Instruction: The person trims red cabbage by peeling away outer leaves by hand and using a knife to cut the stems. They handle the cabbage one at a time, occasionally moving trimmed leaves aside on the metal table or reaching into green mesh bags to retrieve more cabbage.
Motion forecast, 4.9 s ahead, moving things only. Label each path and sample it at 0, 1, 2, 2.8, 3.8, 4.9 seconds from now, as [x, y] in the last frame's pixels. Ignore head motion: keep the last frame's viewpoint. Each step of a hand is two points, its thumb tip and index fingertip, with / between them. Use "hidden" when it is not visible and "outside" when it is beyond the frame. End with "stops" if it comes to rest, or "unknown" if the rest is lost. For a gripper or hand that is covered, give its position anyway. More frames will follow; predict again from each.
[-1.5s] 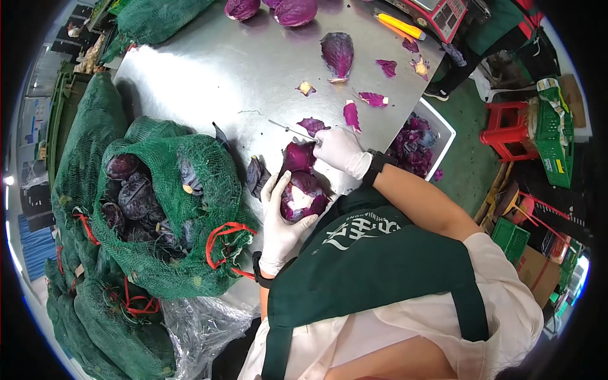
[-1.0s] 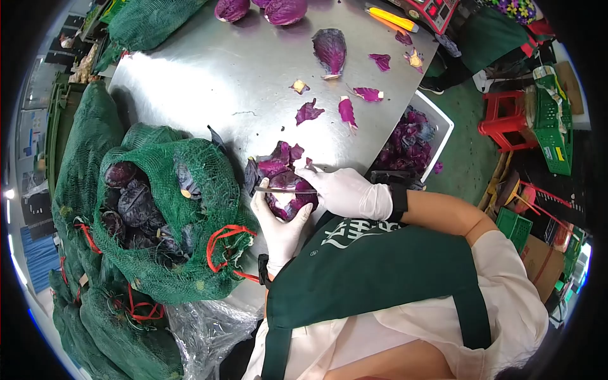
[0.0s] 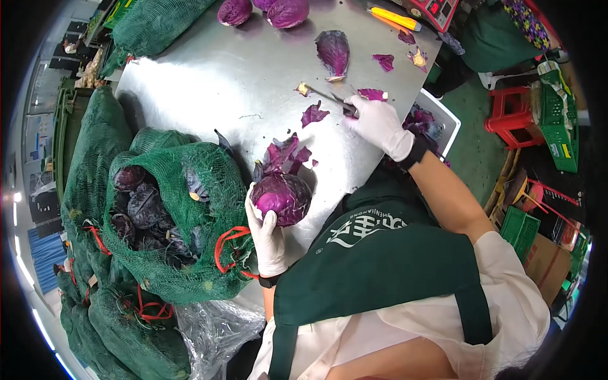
peeled red cabbage: [281, 199] [308, 176] [320, 167] [322, 176] [318, 176] [319, 188]
curved knife: [333, 99] [323, 150] [345, 88] hidden [313, 147] [313, 155]
pile of purple cabbage leaves: [286, 156] [286, 156] [341, 125] [330, 125] [362, 102] [362, 102]
left hand: [276, 209]/[253, 184] [323, 203]/[290, 156] [330, 179]/[300, 153] [338, 187]/[300, 159] [335, 188]/[300, 155] [335, 203]/[303, 172]
right hand: [341, 124]/[343, 112] [335, 161]/[322, 141] [351, 111]/[344, 101] [341, 115]/[346, 114] [331, 153]/[334, 148] [330, 176]/[324, 156]

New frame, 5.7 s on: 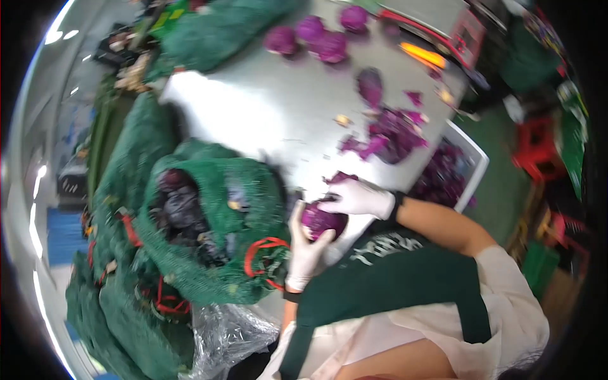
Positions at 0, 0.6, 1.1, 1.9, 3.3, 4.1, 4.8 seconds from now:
peeled red cabbage: [323, 219] [341, 204] [348, 200] [346, 210] [346, 211] [326, 208] [326, 207]
curved knife: [342, 167] [339, 157] [343, 183] [335, 186] hidden [367, 129] hidden
left hand: [332, 233]/[302, 203] [352, 221]/[333, 186] [360, 210]/[345, 182] [361, 229]/[329, 191] [361, 224]/[324, 196] [334, 224]/[312, 197] [333, 225]/[305, 195]
right hand: [325, 207]/[328, 197] [350, 174]/[348, 161] [357, 189]/[352, 181] [350, 203]/[346, 180] [364, 199]/[357, 187] [377, 144]/[380, 139] [350, 185]/[352, 175]

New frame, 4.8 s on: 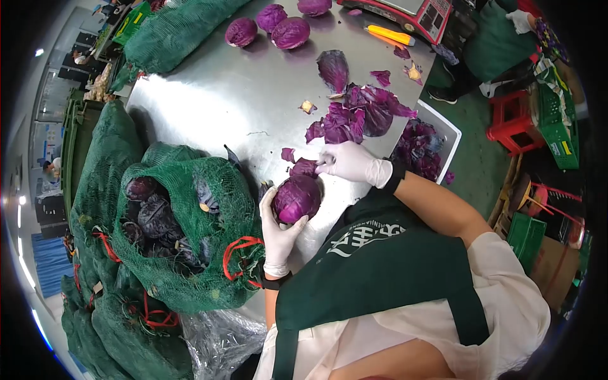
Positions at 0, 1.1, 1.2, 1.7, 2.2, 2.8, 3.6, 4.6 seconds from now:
peeled red cabbage: [297, 199] [297, 201] [298, 208] [294, 197] [307, 186] [317, 181] [314, 194] [290, 194]
curved knife: hidden hidden [298, 192] [304, 186] [310, 179] [310, 177] [337, 102] hidden
pile of purple cabbage leaves: [361, 113] [361, 113] [361, 113] [361, 113] [361, 113] [361, 113] [356, 119] [352, 122]
left hand: [307, 217]/[275, 188] [300, 215]/[278, 196] [288, 211]/[279, 197] [307, 209]/[269, 182] [327, 196]/[285, 171] [334, 195]/[297, 174] [328, 211]/[291, 180] [289, 217]/[266, 179]
right hand: [320, 173]/[322, 162] [308, 181]/[309, 174] [307, 188]/[309, 185] [337, 140]/[341, 125] [328, 189]/[328, 176] [340, 185]/[345, 184] [348, 123]/[353, 122] [344, 144]/[341, 128]

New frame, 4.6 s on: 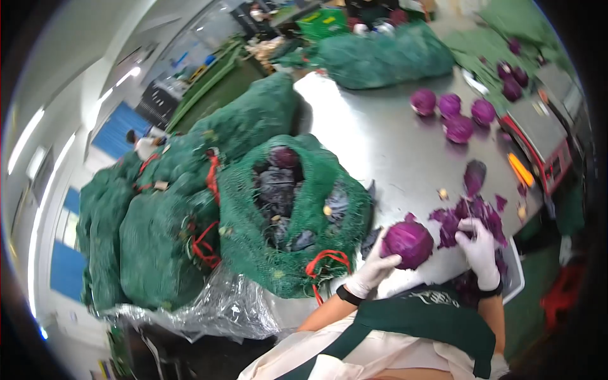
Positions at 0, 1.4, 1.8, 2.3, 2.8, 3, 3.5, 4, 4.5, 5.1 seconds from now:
peeled red cabbage: [408, 244] [414, 248] [412, 251] [411, 248] [413, 248] [414, 247] [413, 247] [413, 247] [414, 239] [413, 224]
curved knife: hidden [445, 230] [439, 227] [438, 237] [439, 234] [435, 238] [431, 241] [442, 234] [469, 217] [458, 212]
left hand: [400, 258]/[395, 224] [416, 272]/[407, 225] [414, 273]/[409, 228] [414, 269]/[407, 225] stops
right hand: [458, 235]/[462, 223] [440, 249]/[438, 238] [439, 249]/[435, 241] [436, 256]/[432, 241] [436, 257]/[433, 244] [433, 261]/[431, 241] [426, 271]/[429, 238] [435, 263]/[434, 239] [455, 244]/[458, 244] [462, 234]/[468, 221]

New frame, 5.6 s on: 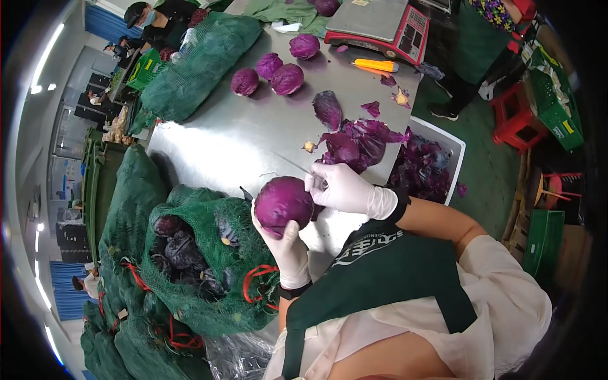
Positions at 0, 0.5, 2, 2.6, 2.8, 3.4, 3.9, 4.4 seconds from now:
peeled red cabbage: [284, 205] [278, 206] [294, 213] [300, 208] [298, 209] [281, 214] [299, 203] [313, 193]
curved knife: [299, 167] [311, 217] [297, 170] [314, 167] [321, 150] [360, 116] [341, 145] [323, 166]
left hand: [290, 221]/[261, 198] [252, 224]/[281, 197] [275, 232]/[284, 207] [297, 231]/[268, 210] [290, 236]/[266, 212] [249, 243]/[278, 204] [310, 222]/[265, 195] [327, 210]/[277, 186]
right hand: [309, 194]/[308, 184] [341, 214]/[318, 196] [311, 205]/[317, 190] [324, 191]/[323, 184] [328, 182]/[328, 178] [357, 139]/[361, 140] [352, 179]/[349, 157] [325, 213]/[318, 165]

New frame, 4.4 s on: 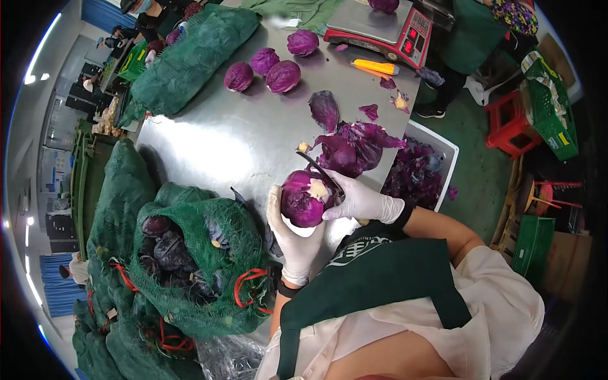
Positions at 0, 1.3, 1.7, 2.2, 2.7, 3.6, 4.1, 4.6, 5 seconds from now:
peeled red cabbage: [308, 198] [301, 59] stops
curved knife: [320, 172] hidden [442, 122] [335, 206] [324, 206] [289, 206] [361, 222] [353, 166] hidden
red cabbage with gray outer leaves: [219, 232] [219, 232] [219, 232] [219, 232] [225, 224] [201, 293] [320, 225] [336, 196] [318, 229]
pile of purple cabbage leaves: [354, 147] [389, 168] [410, 184] stops
left hand: [322, 217]/[272, 193] [386, 179]/[361, 143] [406, 198]/[401, 168] [244, 278]/[228, 272] [228, 222]/[209, 208] [226, 311]/[218, 311] [319, 257]/[323, 214] [310, 245]/[333, 204] [282, 296]/[311, 258]
right hand: [321, 220]/[314, 170] [392, 142]/[381, 139] [448, 144]/[441, 136] [343, 224]/[329, 220] [333, 224]/[324, 222] [292, 227]/[280, 218] [340, 179]/[317, 194] [348, 174]/[340, 168] [322, 211]/[324, 185]

